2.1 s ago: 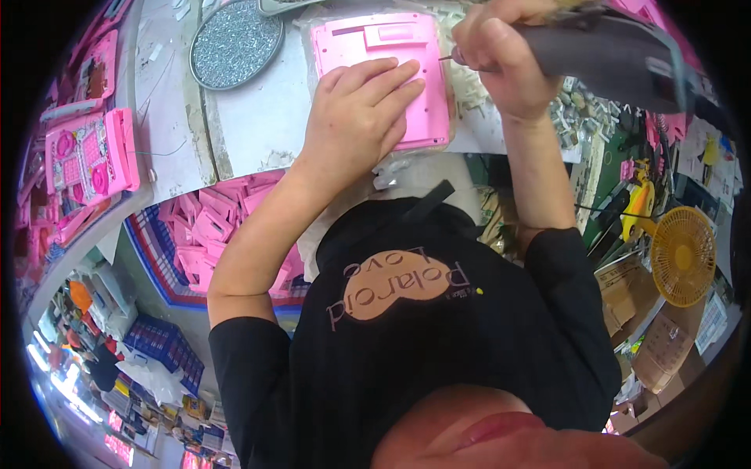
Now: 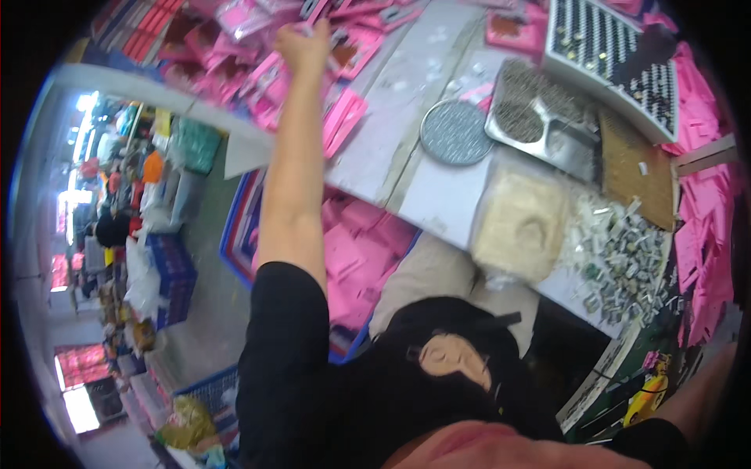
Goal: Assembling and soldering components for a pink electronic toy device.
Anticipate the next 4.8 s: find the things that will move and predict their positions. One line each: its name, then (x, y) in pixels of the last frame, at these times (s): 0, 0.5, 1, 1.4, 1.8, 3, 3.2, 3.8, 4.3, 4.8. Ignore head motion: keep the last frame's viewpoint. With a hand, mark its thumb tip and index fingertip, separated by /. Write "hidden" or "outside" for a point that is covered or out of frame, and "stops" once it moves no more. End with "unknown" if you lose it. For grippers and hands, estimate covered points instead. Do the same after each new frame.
open pink toy housing with circuit board and wires: hidden hidden (463, 88) (528, 220) stops
left hand: (330, 26)/(298, 33) (273, 25)/(266, 29) (368, 66)/(381, 47) (496, 165)/(506, 164) (506, 162)/(512, 153) (526, 219)/(535, 210) (534, 220)/(538, 211) (534, 219)/(534, 214) (532, 222)/(534, 215) (522, 237)/(522, 230)

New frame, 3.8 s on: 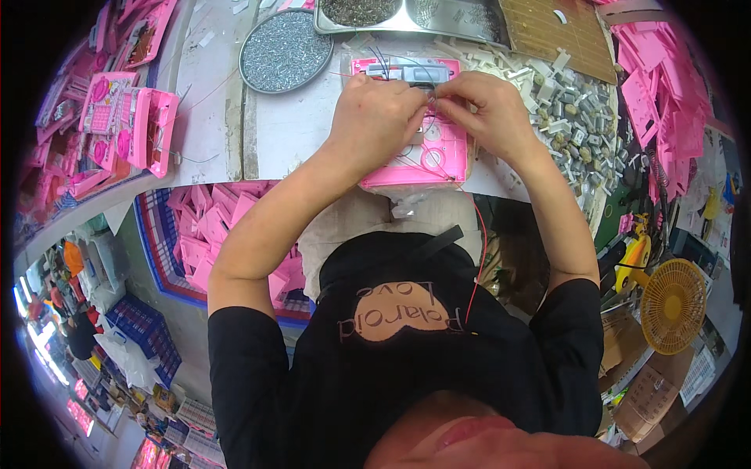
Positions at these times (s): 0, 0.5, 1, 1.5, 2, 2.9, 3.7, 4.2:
left hand: (420, 110)/(418, 104) (419, 115)/(420, 105) (412, 140)/(409, 131) (407, 136)/(412, 121) (399, 127)/(406, 118) (411, 135)/(419, 127) (417, 141)/(417, 130) (411, 139)/(417, 129)
right hand: (441, 106)/(441, 94) (438, 106)/(439, 96) (441, 107)/(440, 103) (434, 105)/(437, 102) (427, 116)/(432, 107) (435, 107)/(433, 102) (434, 104)/(431, 97) (438, 113)/(432, 103)

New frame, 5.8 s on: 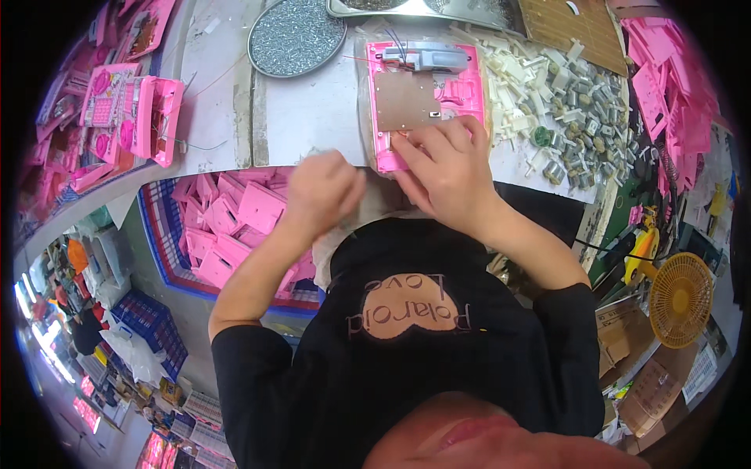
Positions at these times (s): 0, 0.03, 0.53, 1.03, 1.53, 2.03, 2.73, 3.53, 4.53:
left hand: (358, 172)/(350, 172) (368, 186)/(359, 185) (384, 179)/(377, 169) (393, 200)/(393, 213) (391, 198)/(381, 189) (382, 183)/(383, 172) (384, 177)/(383, 166) (382, 177)/(382, 164) outside
right hand: (399, 175)/(397, 143) (398, 176)/(396, 145) (399, 178)/(400, 157) stops

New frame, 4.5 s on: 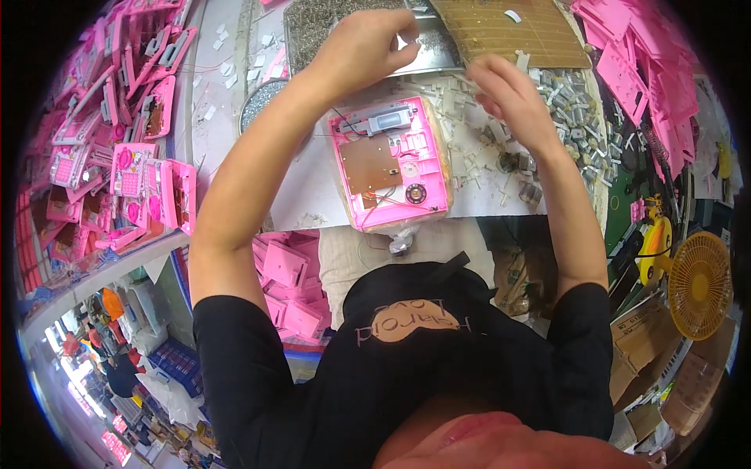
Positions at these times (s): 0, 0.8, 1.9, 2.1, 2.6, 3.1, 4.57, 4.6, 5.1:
white plastic latch piece: hidden hidden hidden hidden hidden (411, 199) (491, 183) (491, 178) (416, 169)
left hand: (412, 48)/(408, 39) (391, 32)/(394, 46) (392, 31)/(393, 49) (384, 29)/(379, 60) (364, 46)/(370, 52) (396, 193)/(415, 199) (430, 159)/(419, 154) (427, 159)/(418, 153) (394, 158)/(385, 153)
right hand: (470, 78)/(469, 84) (408, 51)/(406, 48) (411, 49)/(410, 42) (409, 48)/(409, 37) (424, 52)/(424, 36) (432, 207)/(419, 184) (495, 197)/(496, 171) (494, 192)/(495, 168) (444, 173)/(436, 162)

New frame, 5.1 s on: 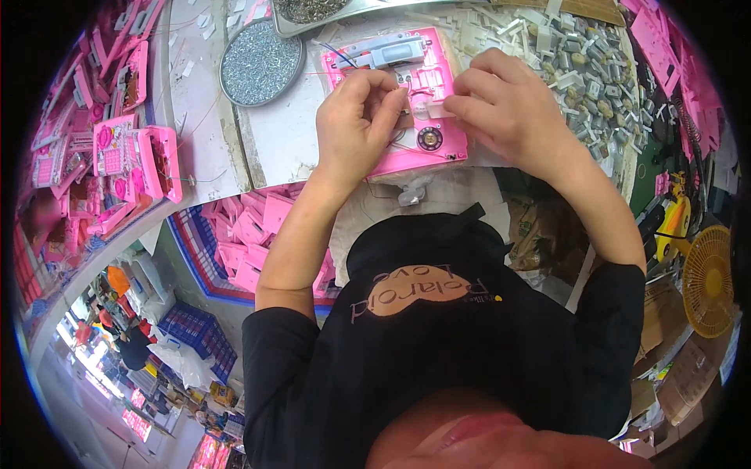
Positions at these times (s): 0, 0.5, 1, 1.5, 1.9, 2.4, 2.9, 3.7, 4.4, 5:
small silver motor: hidden hidden hidden hidden (567, 81) (593, 125) (593, 135) (568, 127) (574, 145) (598, 146)
left hand: (403, 96)/(392, 90) (405, 98)/(394, 94) (399, 102)/(389, 100) (507, 80)/(504, 53) (549, 97)/(559, 72) outside outside outside outside outside
right hand: (464, 115)/(456, 102) (446, 119)/(443, 106) (570, 49)/(567, 32) (564, 40)/(571, 42) (585, 87)/(581, 91) (603, 144)/(594, 104) (606, 158)/(596, 111) (577, 151)/(569, 102) (584, 167)/(577, 118) (611, 166)/(596, 115)

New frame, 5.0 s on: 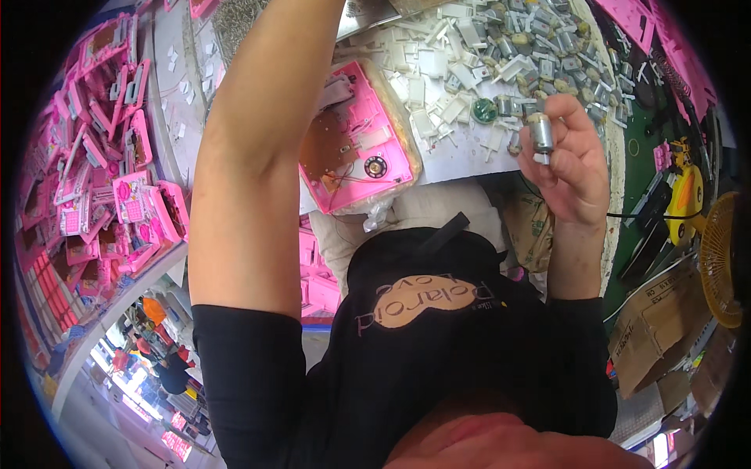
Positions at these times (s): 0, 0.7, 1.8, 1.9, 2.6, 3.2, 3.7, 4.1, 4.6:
small silver motor: (541, 134) (522, 106) (460, 109) (481, 95) (477, 117) (401, 161) (399, 160) (402, 161) (403, 166)
left hand: outside (395, 59)/(394, 58) (370, 169)/(366, 157) (362, 166)/(357, 154) (393, 161)/(386, 157) (382, 187)/(380, 179) (382, 188)/(383, 180) (383, 190)/(383, 182) (387, 190)/(375, 181)
right hand: (556, 155)/(537, 99) (520, 121)/(519, 85) (463, 124)/(455, 87) (480, 110)/(473, 74) (481, 136)/(474, 95) (406, 182)/(396, 135) (404, 182)/(395, 135) (403, 187)/(403, 133) (399, 198)/(397, 143)

